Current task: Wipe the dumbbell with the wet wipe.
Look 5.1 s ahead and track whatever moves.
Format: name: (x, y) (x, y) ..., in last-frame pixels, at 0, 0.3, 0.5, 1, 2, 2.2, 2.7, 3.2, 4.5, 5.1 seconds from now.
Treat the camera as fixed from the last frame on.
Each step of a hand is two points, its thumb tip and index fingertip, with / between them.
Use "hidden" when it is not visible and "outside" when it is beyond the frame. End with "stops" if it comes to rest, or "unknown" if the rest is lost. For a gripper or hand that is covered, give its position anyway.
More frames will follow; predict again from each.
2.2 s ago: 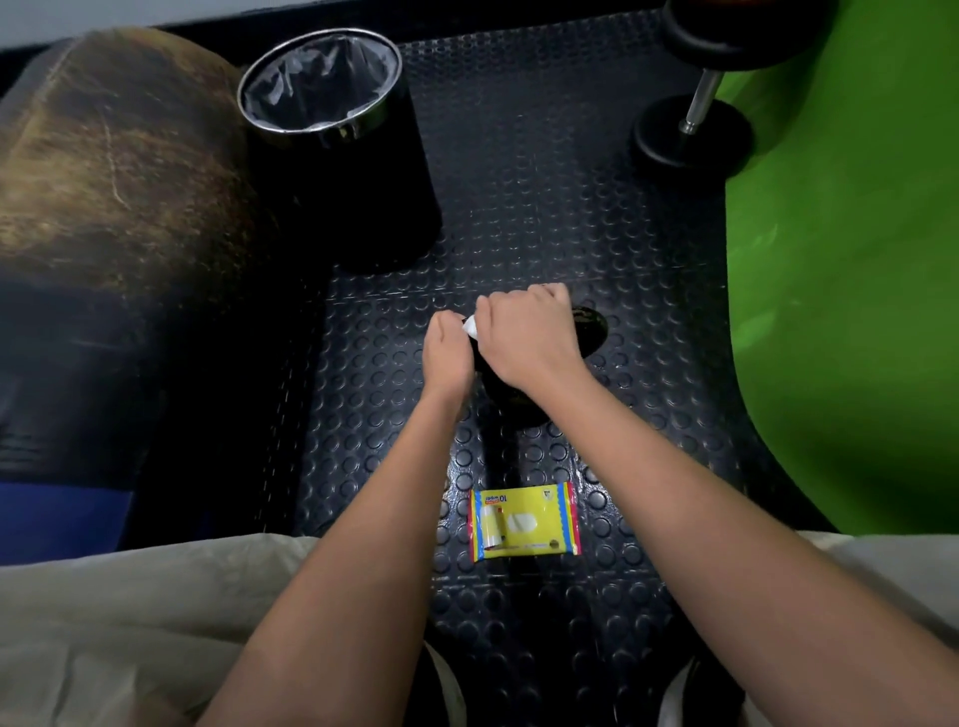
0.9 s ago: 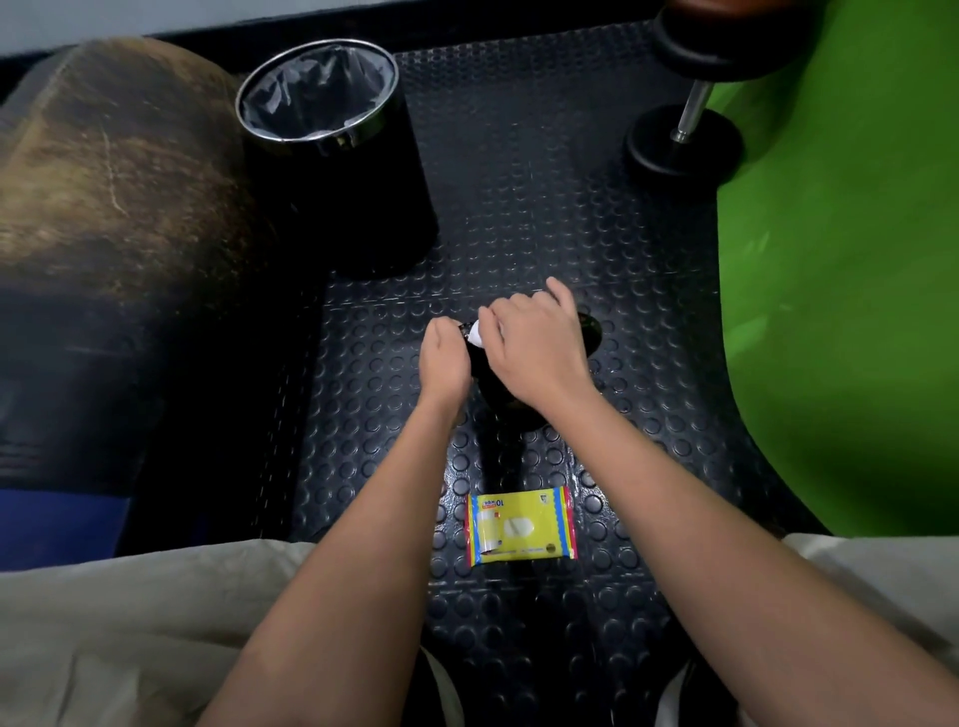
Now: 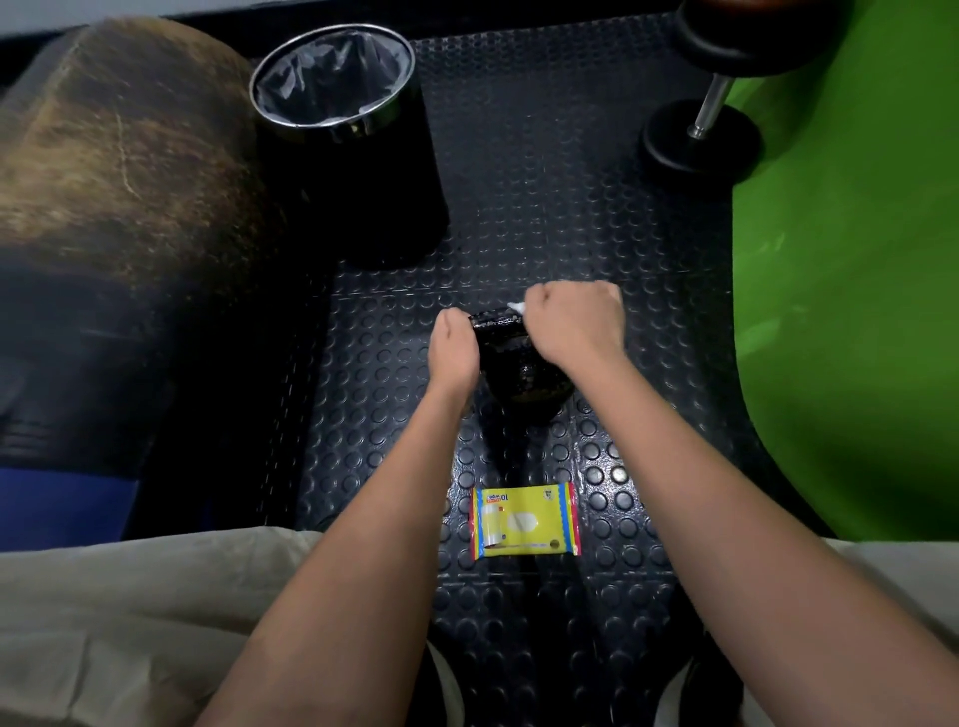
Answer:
white wet wipe: (517, 309) (476, 327) (513, 328) (584, 311) (493, 327) (530, 323) (591, 308) (554, 295) (607, 328) (524, 297)
right hand: (555, 278)/(545, 321) (498, 302)/(506, 325) (539, 307)/(531, 319) (608, 296)/(584, 321) (519, 308)/(512, 312) (559, 304)/(544, 309) (608, 297)/(580, 311) (575, 274)/(562, 315) (611, 315)/(582, 321) (549, 277)/(540, 311)

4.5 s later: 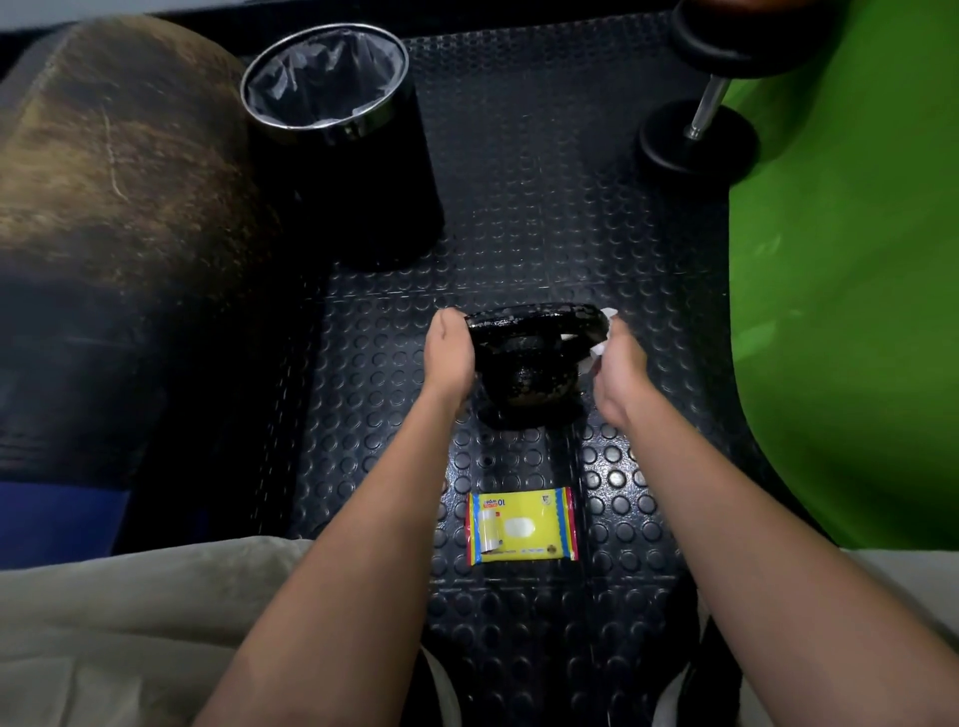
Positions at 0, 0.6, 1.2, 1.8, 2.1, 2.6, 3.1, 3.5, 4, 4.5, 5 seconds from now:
white wet wipe: (604, 333) (520, 301) (508, 321) (579, 305) (602, 316) (576, 294) (471, 315) (503, 313) (583, 311) (494, 317) (537, 314)
right hand: (607, 319)/(578, 325) (545, 281)/(536, 315) (523, 310)/(512, 307) (599, 295)/(571, 309) (608, 310)/(575, 320) (596, 288)/(569, 307) (486, 287)/(494, 312) (520, 290)/(531, 327) (584, 298)/(576, 334) (516, 291)/(514, 319) (562, 290)/(558, 339)

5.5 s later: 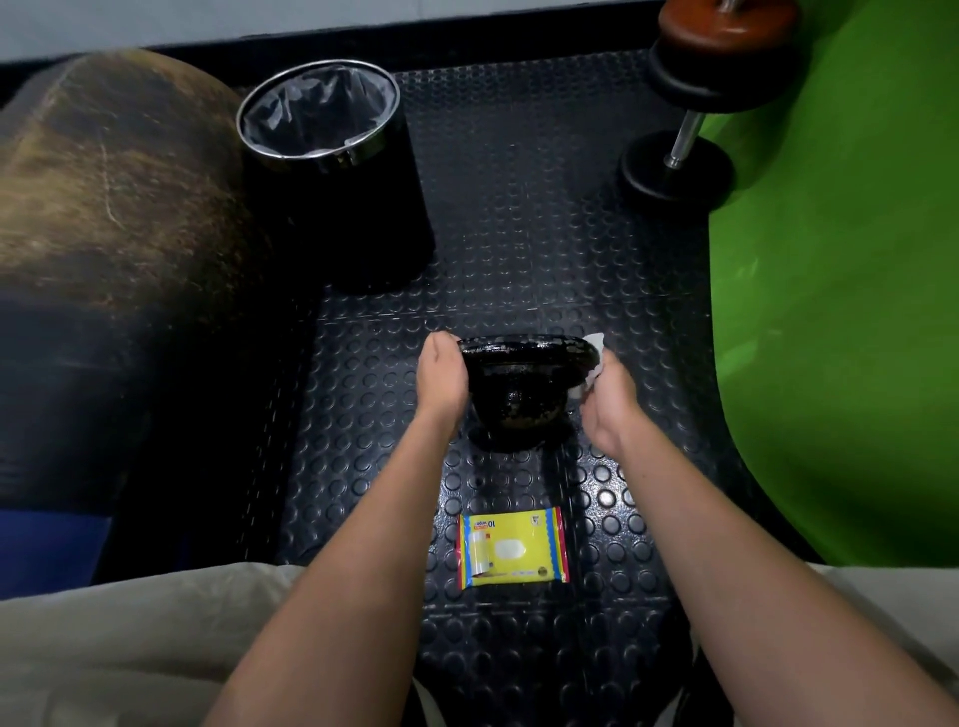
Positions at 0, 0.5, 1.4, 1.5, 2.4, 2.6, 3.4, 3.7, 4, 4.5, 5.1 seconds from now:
white wet wipe: (593, 360) (515, 327) (554, 345) (560, 340) (466, 343) (470, 343) (561, 343) (576, 337) (563, 322) (459, 350) (556, 342)
right hand: (595, 351)/(560, 357) (544, 308)/(530, 340) (556, 323)/(578, 349) (564, 323)/(576, 349) (483, 313)/(496, 347) (487, 314)/(502, 356) (583, 329)/(560, 337) (593, 325)/(570, 325) (586, 313)/(559, 321) (474, 333)/(482, 347) (580, 327)/(559, 326)

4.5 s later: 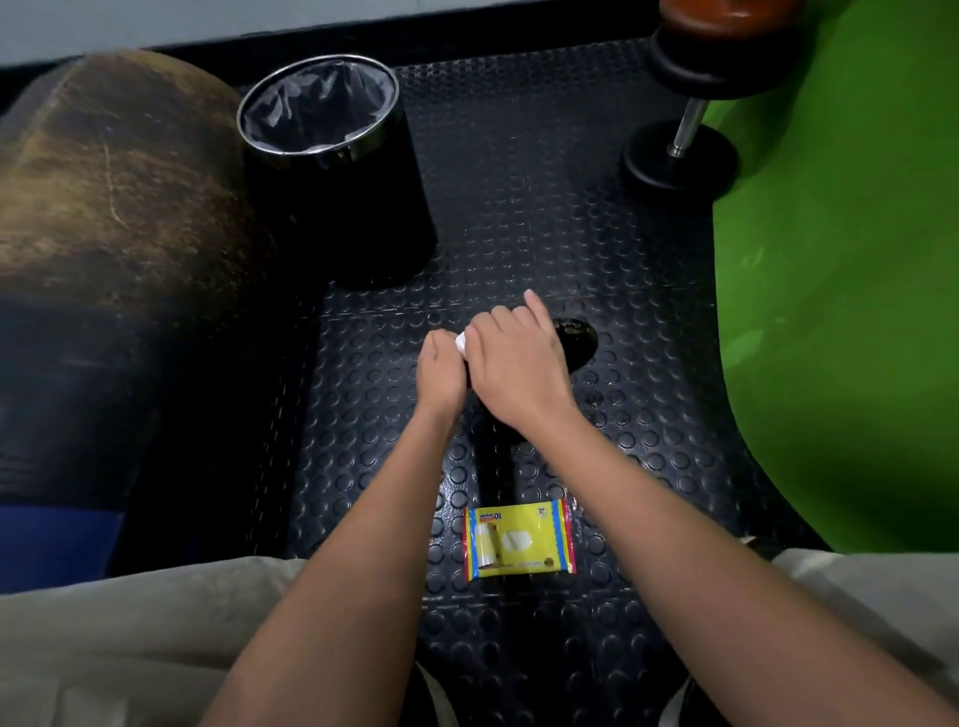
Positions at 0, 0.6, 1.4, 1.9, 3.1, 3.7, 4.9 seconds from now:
white wet wipe: (462, 343) (558, 334) (590, 322) (486, 328) (583, 323) (538, 320) (540, 341)
black kettlebell-style dumbbell: (508, 390) (519, 382) (522, 374) (514, 388) (525, 380) (519, 379) (516, 382)
right hand: (476, 326)/(485, 340) (583, 318)/(562, 318) (593, 325)/(565, 333) (515, 308)/(514, 327) (584, 317)/(571, 338) (562, 307)/(559, 340) (566, 330)/(549, 321)

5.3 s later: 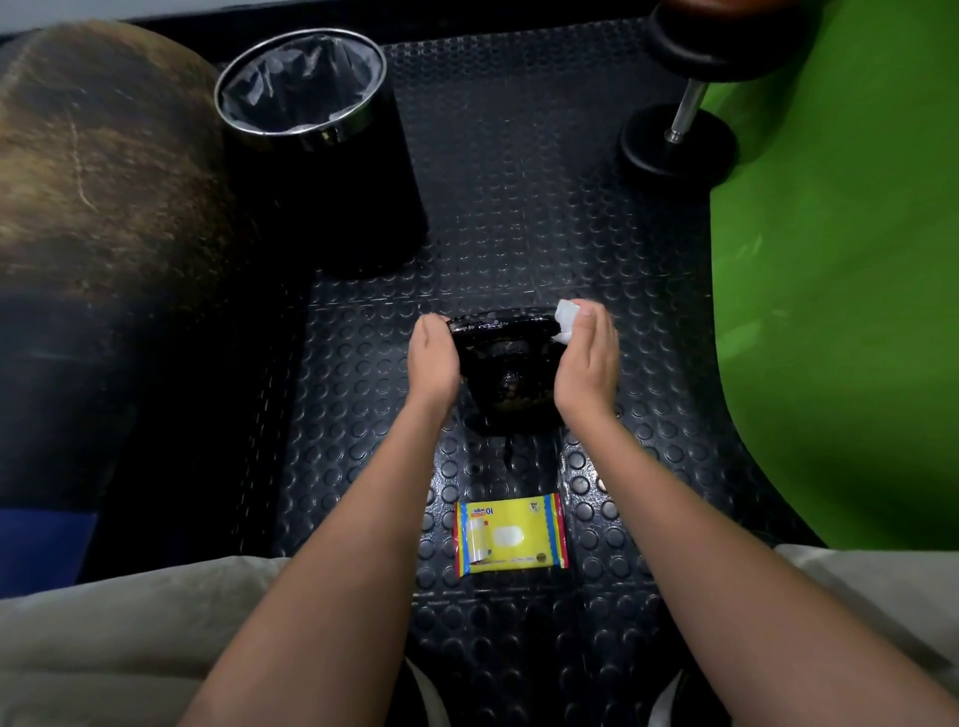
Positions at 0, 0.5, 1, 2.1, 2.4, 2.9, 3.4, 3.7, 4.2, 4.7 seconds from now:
white wet wipe: (565, 319) (578, 308) (463, 327) (584, 325) (586, 321) (483, 311) (499, 319) (585, 318) (575, 310) (472, 329)
right hand: (590, 310)/(565, 309) (589, 312)/(562, 325) (484, 308)/(487, 322) (593, 322)/(562, 331) (592, 326)/(566, 337) (510, 288)/(511, 319) (520, 287)/(528, 325) (584, 314)/(562, 340) (594, 311)/(568, 317) (485, 324)/(482, 300)

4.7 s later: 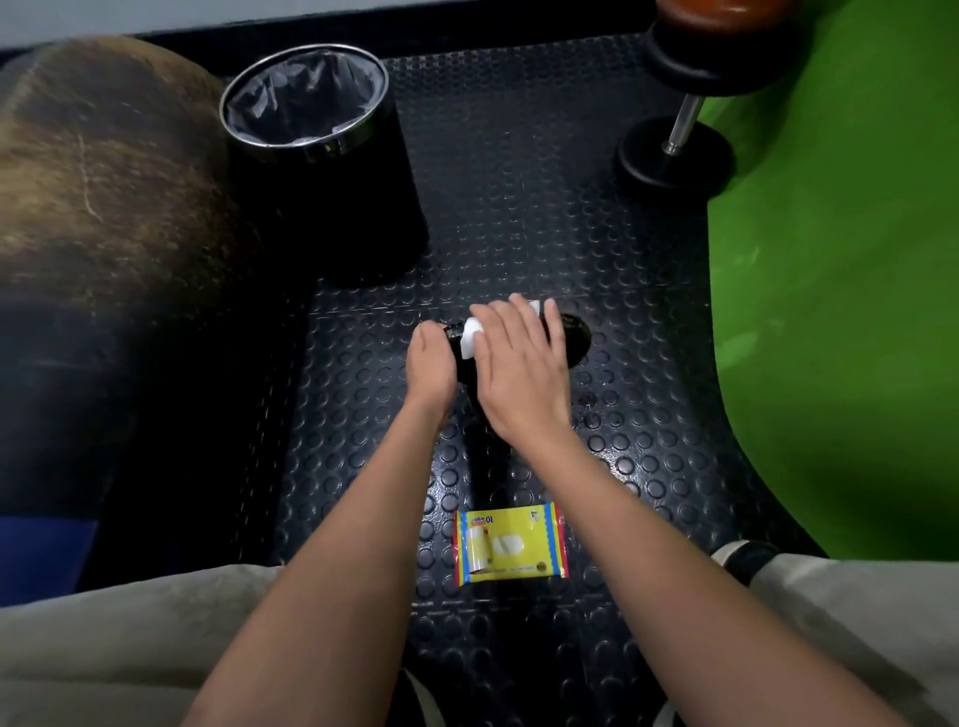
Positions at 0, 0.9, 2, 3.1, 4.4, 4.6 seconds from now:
white wet wipe: (472, 337) (555, 318) (562, 319) (462, 335) (476, 334) (497, 342)
right hand: (484, 332)/(482, 309) (579, 315)/(554, 316) (574, 317)/(569, 341) (472, 336)/(474, 305) (503, 316)/(500, 344) (516, 336)/(506, 316)

